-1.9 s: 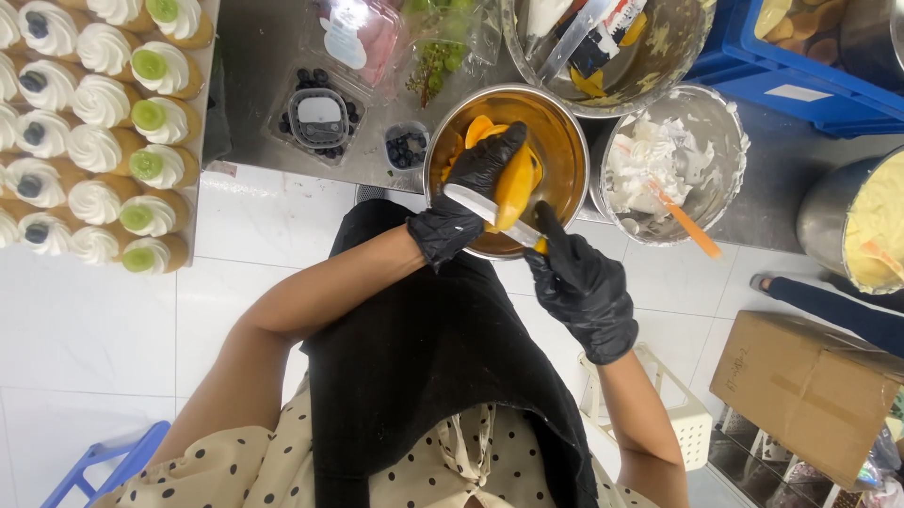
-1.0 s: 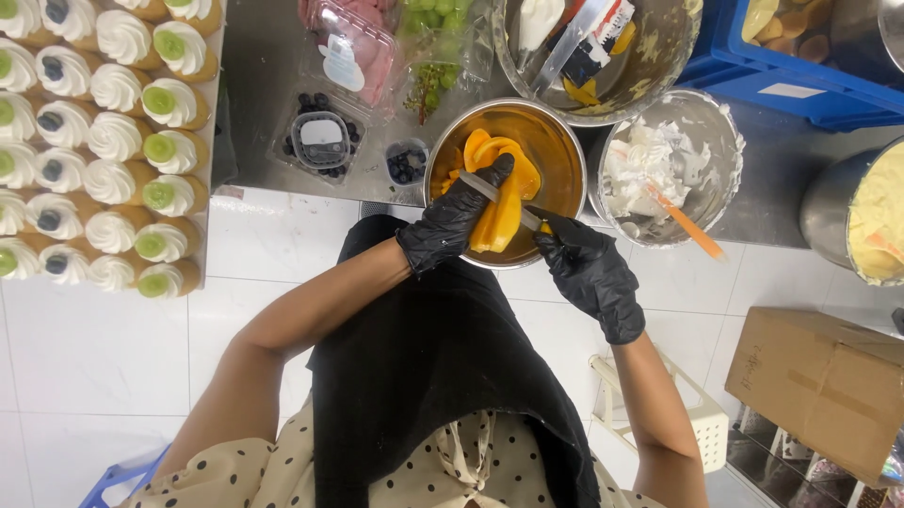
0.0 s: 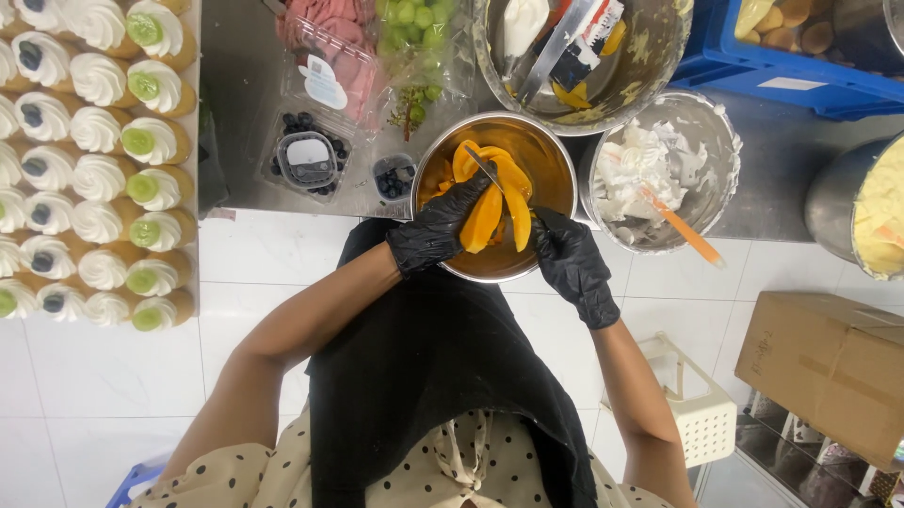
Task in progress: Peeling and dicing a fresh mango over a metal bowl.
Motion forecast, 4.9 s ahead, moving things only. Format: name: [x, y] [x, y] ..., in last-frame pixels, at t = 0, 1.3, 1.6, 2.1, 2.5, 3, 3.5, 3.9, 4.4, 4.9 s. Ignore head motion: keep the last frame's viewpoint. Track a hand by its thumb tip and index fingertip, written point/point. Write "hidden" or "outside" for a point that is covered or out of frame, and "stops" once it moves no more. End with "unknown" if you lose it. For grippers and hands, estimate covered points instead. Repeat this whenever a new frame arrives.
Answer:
yellow-handled knife: [503, 190] [567, 263] [562, 261] [551, 249] [528, 226] [524, 194] [504, 177] [506, 244] [519, 224] [497, 252]
mango piece with pit: [483, 219] [556, 103] stops
peeled mango half: hidden [486, 166] [493, 179] [512, 174] [467, 171] [388, 199] [337, 220] [381, 224] [437, 205] [476, 200]
left hand: [486, 171]/[507, 172] [461, 181]/[475, 170] [478, 197]/[492, 179] [506, 160]/[521, 154] [460, 159]/[476, 146] [372, 187]/[404, 163] [316, 208]/[345, 179] [361, 209]/[395, 190] [426, 188]/[448, 169] [463, 179]/[489, 165]
right hand: [533, 227]/[527, 212] [557, 299]/[560, 277] [550, 298]/[546, 277] [542, 285]/[523, 278] [534, 261]/[532, 234] [500, 200]/[503, 194] [481, 201]/[476, 178] [472, 119]/[457, 103] [520, 257]/[537, 212] [498, 289]/[504, 253]

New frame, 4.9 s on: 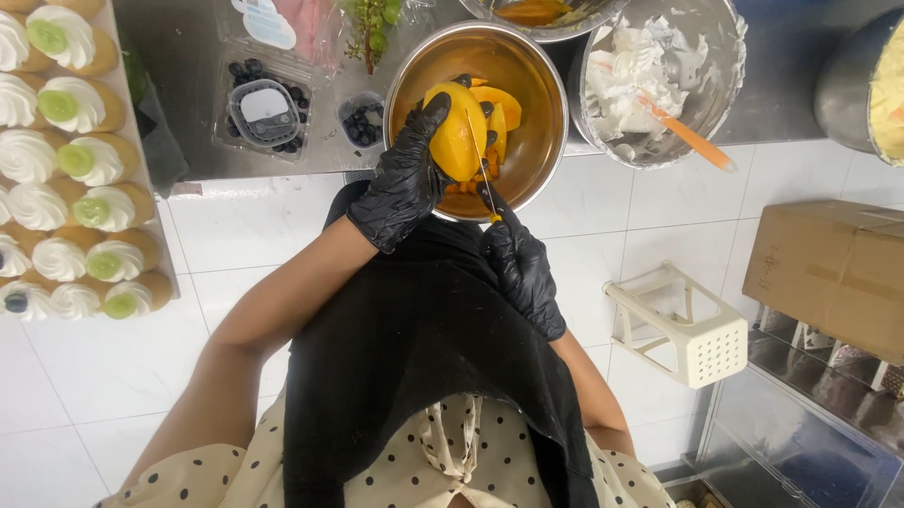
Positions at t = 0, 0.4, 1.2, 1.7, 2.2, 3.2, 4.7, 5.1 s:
yellow-handled knife: [484, 179] [480, 161] [482, 131] [486, 103] [480, 146] [473, 139] [472, 139] [470, 128]
peeled mango half: [456, 131] [460, 140] [463, 127] [464, 138] [457, 113] [465, 117] [474, 122] [476, 120]
left hand: [438, 107]/[466, 90] [444, 113]/[470, 96] [448, 97]/[472, 73] [453, 108]/[473, 94] [433, 72]/[464, 55] [438, 75]/[471, 74] [439, 75]/[482, 63] [440, 81]/[478, 55]
right hand: [493, 228]/[494, 189] [486, 207]/[486, 178] [491, 180]/[492, 155] [495, 155]/[509, 117] [500, 192]/[503, 148] [495, 179]/[496, 160] [490, 171]/[484, 155] [492, 170]/[487, 150]

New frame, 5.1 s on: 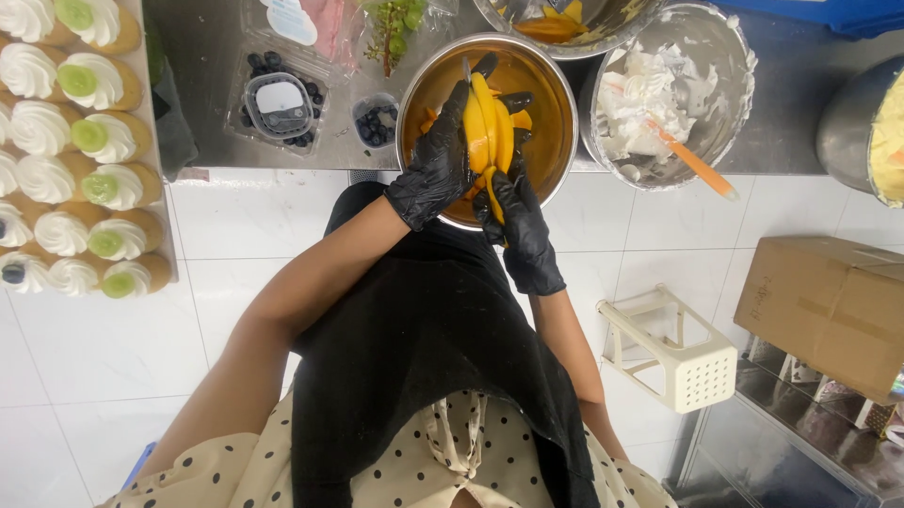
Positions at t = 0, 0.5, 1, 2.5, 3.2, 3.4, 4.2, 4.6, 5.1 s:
yellow-handled knife: [482, 134] [527, 155] [512, 145] [501, 150] [486, 137] [484, 123] [493, 156] [477, 144] [481, 153]
peeled mango half: [487, 127] [472, 152] [479, 173] [454, 152] [455, 163] [461, 172] [447, 145] [447, 158] [435, 140]
left hand: [456, 86]/[494, 64] [472, 127]/[494, 111] [492, 144]/[510, 141] [463, 136]/[474, 121] [462, 140]/[484, 127] [457, 141]/[485, 129] [451, 136]/[465, 113] [460, 147]/[479, 122] [440, 126]/[452, 104]
right hand: [499, 178]/[495, 158] [548, 193]/[564, 137] [533, 188]/[545, 130] [526, 189]/[528, 133] [508, 179]/[520, 125] [511, 174]/[522, 124] [515, 198]/[525, 141] [502, 189]/[512, 133] [503, 191]/[508, 136]

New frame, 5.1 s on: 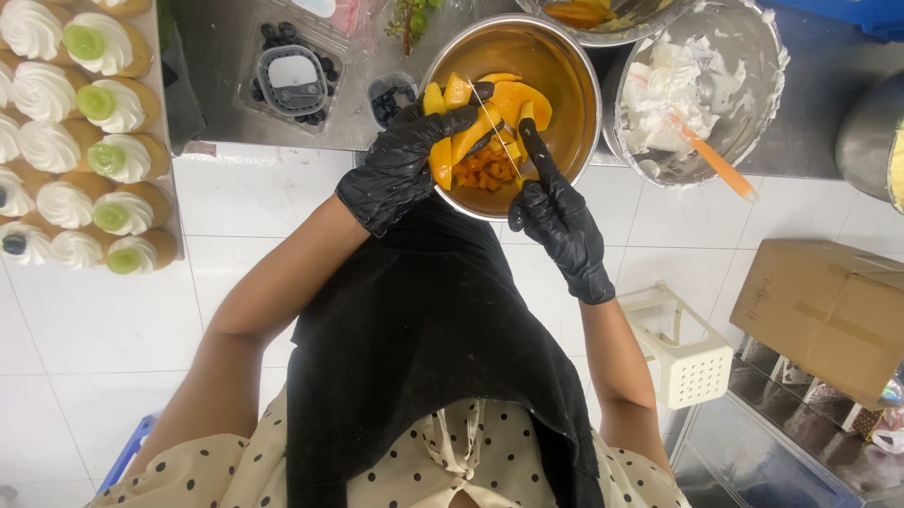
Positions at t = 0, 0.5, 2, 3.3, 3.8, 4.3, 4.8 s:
yellow-handled knife: [504, 147] [503, 130] [496, 125] [493, 117] [525, 110] [505, 116] [506, 113]
peeled mango half: [456, 130] [469, 136] [460, 120] [469, 122] [466, 110] [467, 123] [468, 128]
left hand: [463, 116]/[475, 93] [477, 125]/[491, 97] [474, 109]/[488, 76] [482, 119]/[498, 79] [489, 112]/[502, 85] [485, 116]/[497, 102] [486, 133]/[499, 124]
right hand: [526, 188]/[533, 130] [520, 175]/[537, 117] [519, 172]/[523, 120] [510, 175]/[526, 129] [530, 162]/[554, 106] [526, 162]/[528, 112] [523, 169]/[531, 115]

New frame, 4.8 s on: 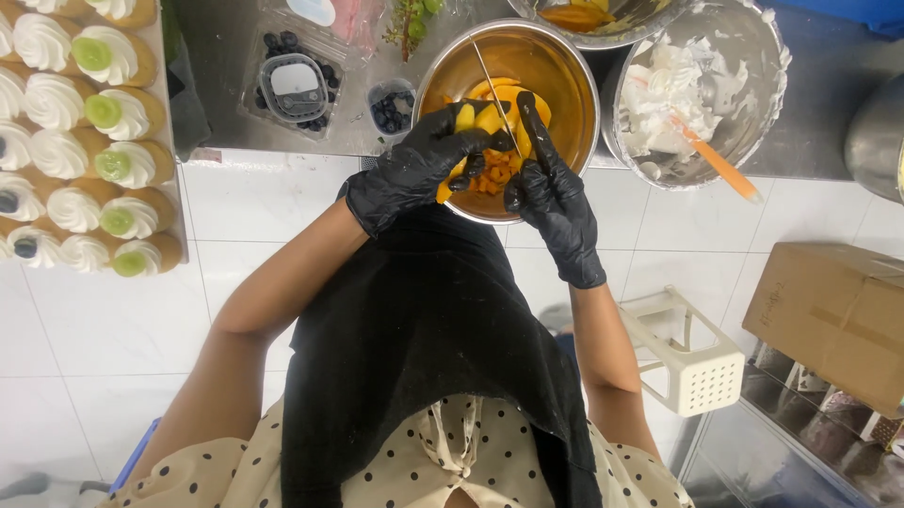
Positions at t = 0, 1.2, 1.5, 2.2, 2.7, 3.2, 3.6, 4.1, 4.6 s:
yellow-handled knife: [504, 119] [492, 130] [499, 121] [490, 129] [548, 118] [512, 143] [506, 128] [498, 136] [498, 123]
peeled mango half: [468, 134] [460, 167] [458, 172] [457, 179] [456, 149] [473, 148] [489, 166] [476, 147] [475, 149]
left hand: [485, 139]/[498, 129] [477, 137]/[495, 125] [477, 141]/[501, 118] [481, 136]/[505, 119] [462, 123]/[477, 116] [479, 127]/[496, 122] [501, 150]/[522, 134] [480, 133]/[499, 109] [476, 146]/[498, 121]
right hand: [521, 173]/[529, 120] [514, 179]/[526, 128] [516, 170]/[536, 115] [511, 176]/[526, 122] [561, 158]/[557, 116] [535, 184]/[538, 133] [526, 174]/[543, 120] [519, 181]/[533, 127] [518, 177]/[526, 126]

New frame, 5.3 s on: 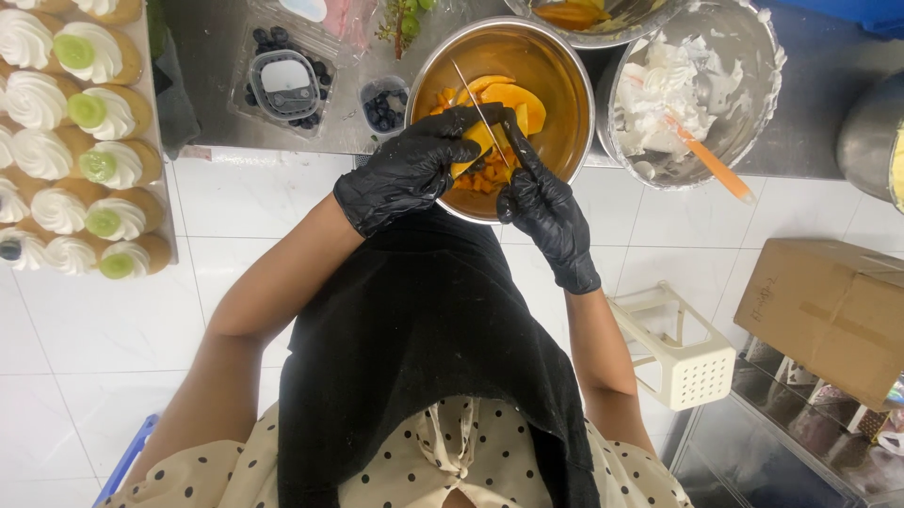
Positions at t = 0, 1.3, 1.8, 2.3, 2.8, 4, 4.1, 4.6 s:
yellow-handled knife: [490, 131] [491, 120] [489, 124] [501, 111] [533, 106] [498, 116] [497, 116] [507, 123]
peeled mango half: [476, 144] [497, 142] [504, 140] [510, 138] [501, 139] [494, 124] [494, 126] [487, 127]
left hand: [477, 160]/[497, 134] [478, 158]/[495, 133] [477, 162]/[493, 140] [476, 159]/[491, 133] [480, 132]/[504, 119] [483, 134]/[485, 109] [483, 133]/[484, 110] [477, 136]/[482, 104]
right hand: [515, 181]/[514, 135] [519, 175]/[516, 130] [516, 179]/[524, 124] [526, 165]/[526, 123] [555, 159]/[533, 121] [513, 178]/[514, 138] [510, 178]/[515, 139] [529, 165]/[518, 129]

